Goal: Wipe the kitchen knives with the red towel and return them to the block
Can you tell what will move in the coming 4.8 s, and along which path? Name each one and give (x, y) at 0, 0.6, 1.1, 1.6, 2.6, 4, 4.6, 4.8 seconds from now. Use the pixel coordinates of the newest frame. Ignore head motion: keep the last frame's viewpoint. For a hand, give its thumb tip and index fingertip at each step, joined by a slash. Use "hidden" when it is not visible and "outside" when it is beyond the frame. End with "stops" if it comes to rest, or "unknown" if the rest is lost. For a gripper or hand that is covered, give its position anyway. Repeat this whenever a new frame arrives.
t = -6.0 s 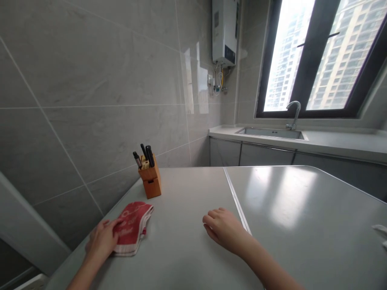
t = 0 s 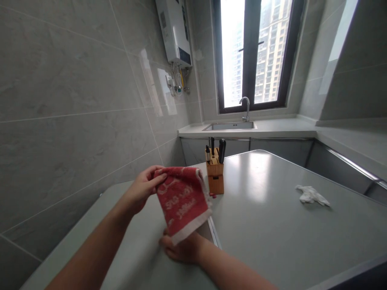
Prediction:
red towel with white lettering: (183, 201) (199, 215) (199, 213) (200, 211) (194, 212) stops
kitchen knife with dark handle: (208, 156) (208, 156) (208, 156) (208, 156) (207, 152) (189, 213) (193, 215) (193, 216)
left hand: (168, 176)/(168, 172) (189, 198)/(190, 187) (178, 209)/(180, 204) (180, 216)/(185, 208) (182, 215)/(184, 205) (179, 208)/(182, 210) stops

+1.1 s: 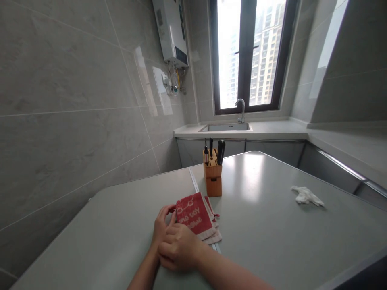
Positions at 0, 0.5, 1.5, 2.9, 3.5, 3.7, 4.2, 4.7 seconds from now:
kitchen knife with dark handle: (206, 157) (206, 157) (205, 154) (187, 218) (190, 221) (191, 222) (190, 219) (189, 215)
left hand: (175, 214)/(176, 209) (177, 221)/(182, 212) (179, 221)/(181, 210) (175, 214)/(179, 215) stops
right hand: (159, 259)/(164, 255) (169, 237)/(168, 236) (198, 160)/(195, 156) (183, 233)/(178, 228) (184, 233)/(187, 233) (184, 234)/(186, 235) (186, 235)/(186, 235) (188, 232)/(183, 227)

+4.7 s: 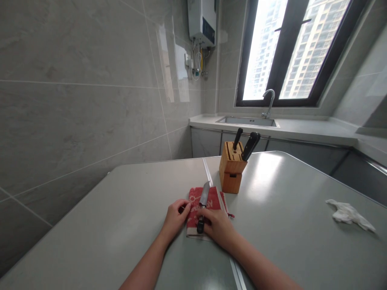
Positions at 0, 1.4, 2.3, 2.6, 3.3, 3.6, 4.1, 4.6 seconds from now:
kitchen knife with dark handle: (203, 206) (207, 186) (189, 190) (194, 189) (190, 183) (192, 186) (198, 189) (204, 194)
left hand: (191, 204)/(193, 206) (191, 203)/(193, 207) (198, 211)/(200, 210) (200, 214)/(199, 210) (187, 203)/(189, 203) (190, 203)/(190, 206) (193, 205)/(192, 209) (196, 210)/(196, 213)
right hand: (202, 224)/(196, 217) (207, 204)/(211, 189) (199, 222)/(203, 212) (197, 227)/(199, 214) (215, 203)/(219, 194) (214, 207)/(217, 190) (214, 202)/(215, 191) unknown

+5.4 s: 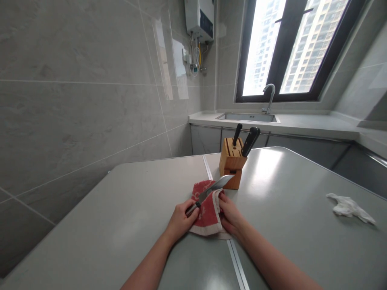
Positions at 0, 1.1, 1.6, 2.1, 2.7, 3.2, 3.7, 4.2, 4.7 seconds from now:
kitchen knife with dark handle: (209, 192) (214, 198) (214, 197) (211, 200) (207, 204) (207, 205) (206, 204) (202, 203) (202, 203)
right hand: (212, 195)/(213, 195) (206, 203)/(205, 199) (207, 202)/(206, 199) (204, 207)/(202, 201) (204, 205)/(202, 199) (205, 204)/(203, 198) (207, 202)/(206, 199) (213, 195)/(208, 193) (212, 196)/(208, 193)

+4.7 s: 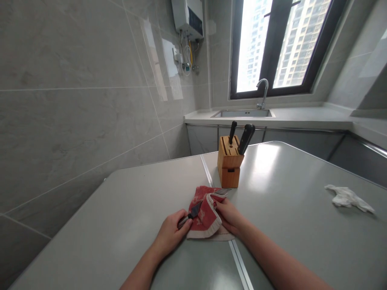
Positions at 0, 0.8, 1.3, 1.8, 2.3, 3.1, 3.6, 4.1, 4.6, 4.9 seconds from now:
left hand: (192, 220)/(189, 226) (192, 219)/(189, 225) (193, 220)/(190, 225) (192, 219)/(190, 225) (192, 219)/(190, 225) (193, 221)/(190, 225) (193, 221)/(190, 226) (194, 222)/(191, 225) (190, 216)/(190, 221) (188, 213)/(187, 216)

